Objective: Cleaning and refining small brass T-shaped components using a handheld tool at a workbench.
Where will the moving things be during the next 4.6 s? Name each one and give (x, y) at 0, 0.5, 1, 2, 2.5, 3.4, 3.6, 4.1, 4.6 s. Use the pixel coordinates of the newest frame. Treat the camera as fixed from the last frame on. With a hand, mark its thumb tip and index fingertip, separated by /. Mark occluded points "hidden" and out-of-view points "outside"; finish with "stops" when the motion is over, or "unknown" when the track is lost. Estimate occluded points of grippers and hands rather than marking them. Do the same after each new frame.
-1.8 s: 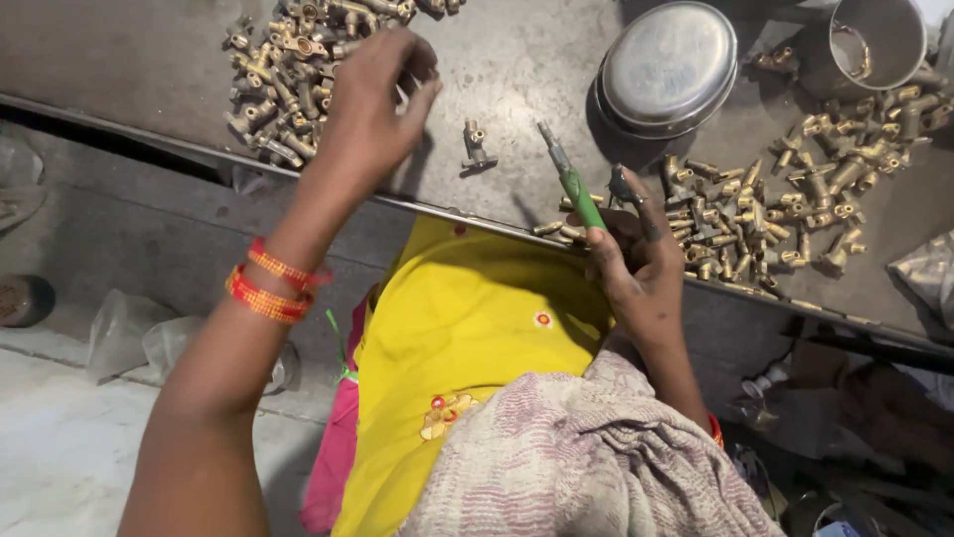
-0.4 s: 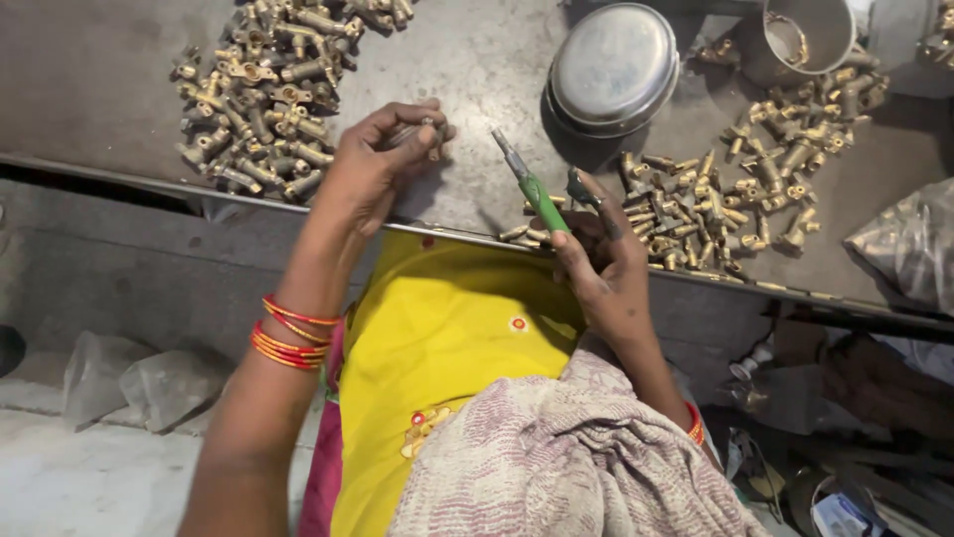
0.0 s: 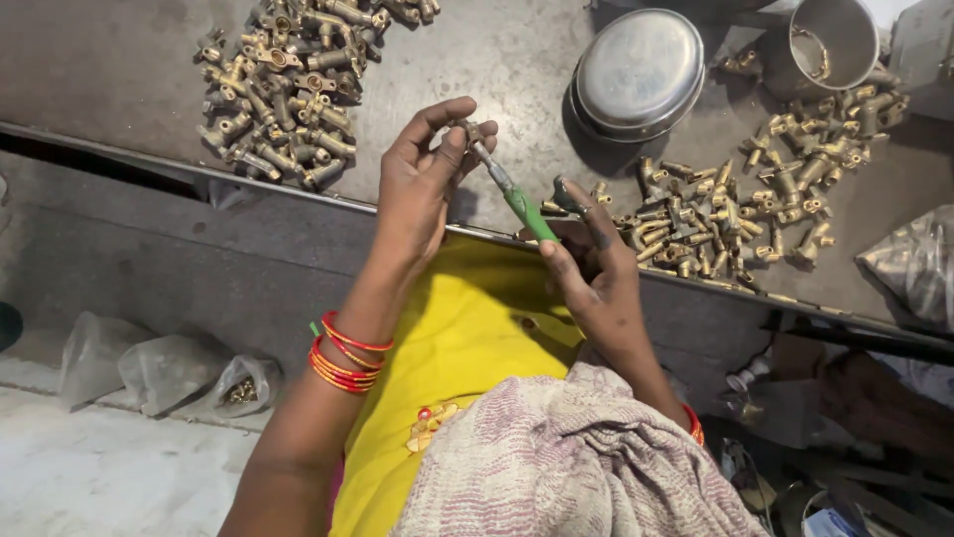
green-handled hand tool: (525, 209) (526, 210) (526, 232) (523, 290) (534, 309) (519, 259) (516, 231) (509, 245) (528, 233)
brass T-shaped fitting: (467, 137) (471, 144) (403, 158) (512, 220) (532, 231) (481, 195) (474, 177) (430, 139) (478, 138)
left hand: (461, 132)/(471, 108) (483, 146)/(477, 101) (422, 165)/(418, 116) (547, 208)/(552, 213) (572, 222)/(578, 231) (536, 171)/(535, 175) (521, 152)/(512, 157) (396, 86)/(429, 90) (465, 119)/(471, 91)
right hand: (545, 245)/(566, 183) (548, 244)/(570, 180) (555, 254)/(570, 193) (557, 241)/(596, 136) (544, 224)/(624, 143) (555, 225)/(583, 156) (540, 256)/(518, 238) (533, 266)/(551, 191) (553, 254)/(574, 179)

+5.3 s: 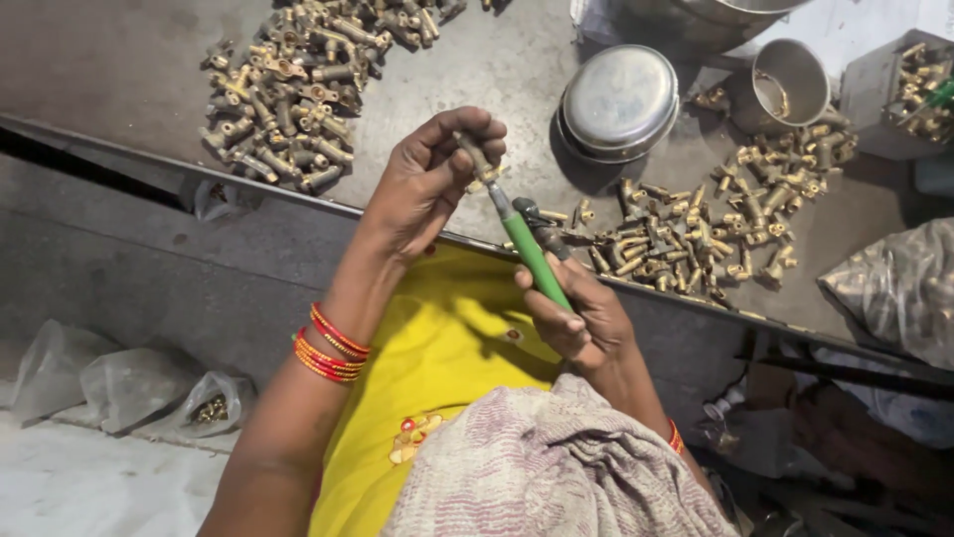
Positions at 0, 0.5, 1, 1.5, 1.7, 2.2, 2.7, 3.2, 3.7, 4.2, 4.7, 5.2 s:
green-handled hand tool: (526, 246) (529, 234) (534, 244) (676, 176) (618, 194) (536, 214) (535, 219) (530, 224) (536, 246) (528, 244) (512, 328) (517, 333)
brass T-shaped fitting: (477, 158) (453, 137) (485, 186) hidden hidden hidden hidden hidden hidden hidden hidden hidden
brass T-shaped fitting: hidden hidden hidden hidden hidden (486, 143) (481, 146) (472, 169) (405, 192) (476, 208) (528, 248) (521, 237)
left hand: (469, 152)/(480, 118) (447, 132)/(448, 91) (481, 176)/(495, 150) (397, 49)/(388, 25) (405, 49)/(396, 38) (493, 126)/(482, 129) (484, 153)/(465, 117) (482, 159)/(484, 130) (417, 179)/(413, 137) (516, 200)/(522, 182) (561, 244)/(576, 255) (570, 244)/(590, 260)
right hand: (558, 261)/(533, 284) (554, 270)/(581, 201) (553, 273)/(573, 209) (698, 189)/(737, 136) (636, 222)/(664, 166) (552, 249)/(580, 191) (552, 254)/(580, 190) (558, 254)/(559, 200) (553, 273)/(577, 215) (546, 276)/(561, 215) (567, 260)/(622, 153) (563, 235)/(634, 158)

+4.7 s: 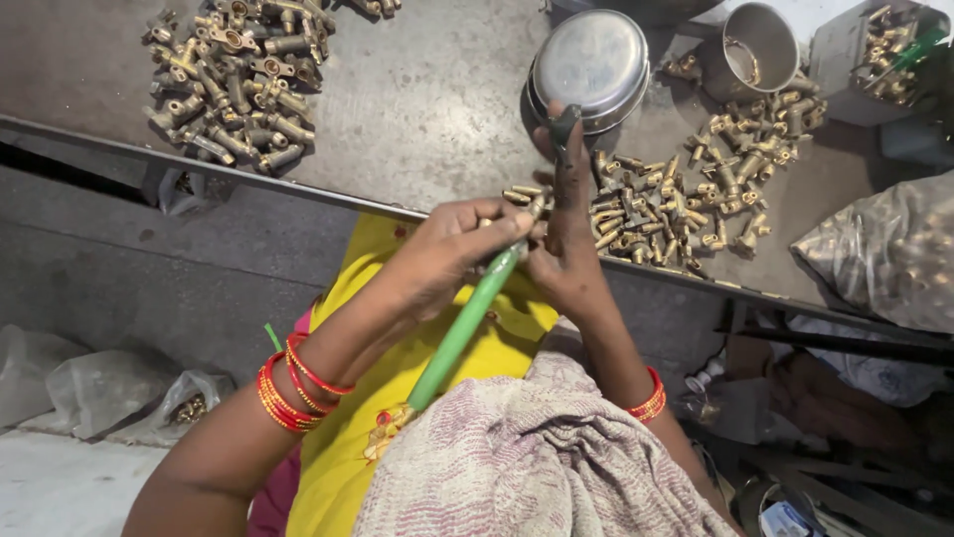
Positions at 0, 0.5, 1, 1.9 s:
green-handled hand tool: (474, 310) (477, 314) (479, 286) (471, 223)
brass T-shaped fitting: (486, 227) (476, 216) (467, 205) (426, 160)
left hand: (518, 221)/(535, 231) (525, 219)/(548, 235) (513, 207)/(524, 221) (399, 111)/(430, 115)
right hand: (527, 237)/(574, 121) (521, 211)/(582, 124) (544, 206)/(538, 118) (486, 260)/(514, 185)

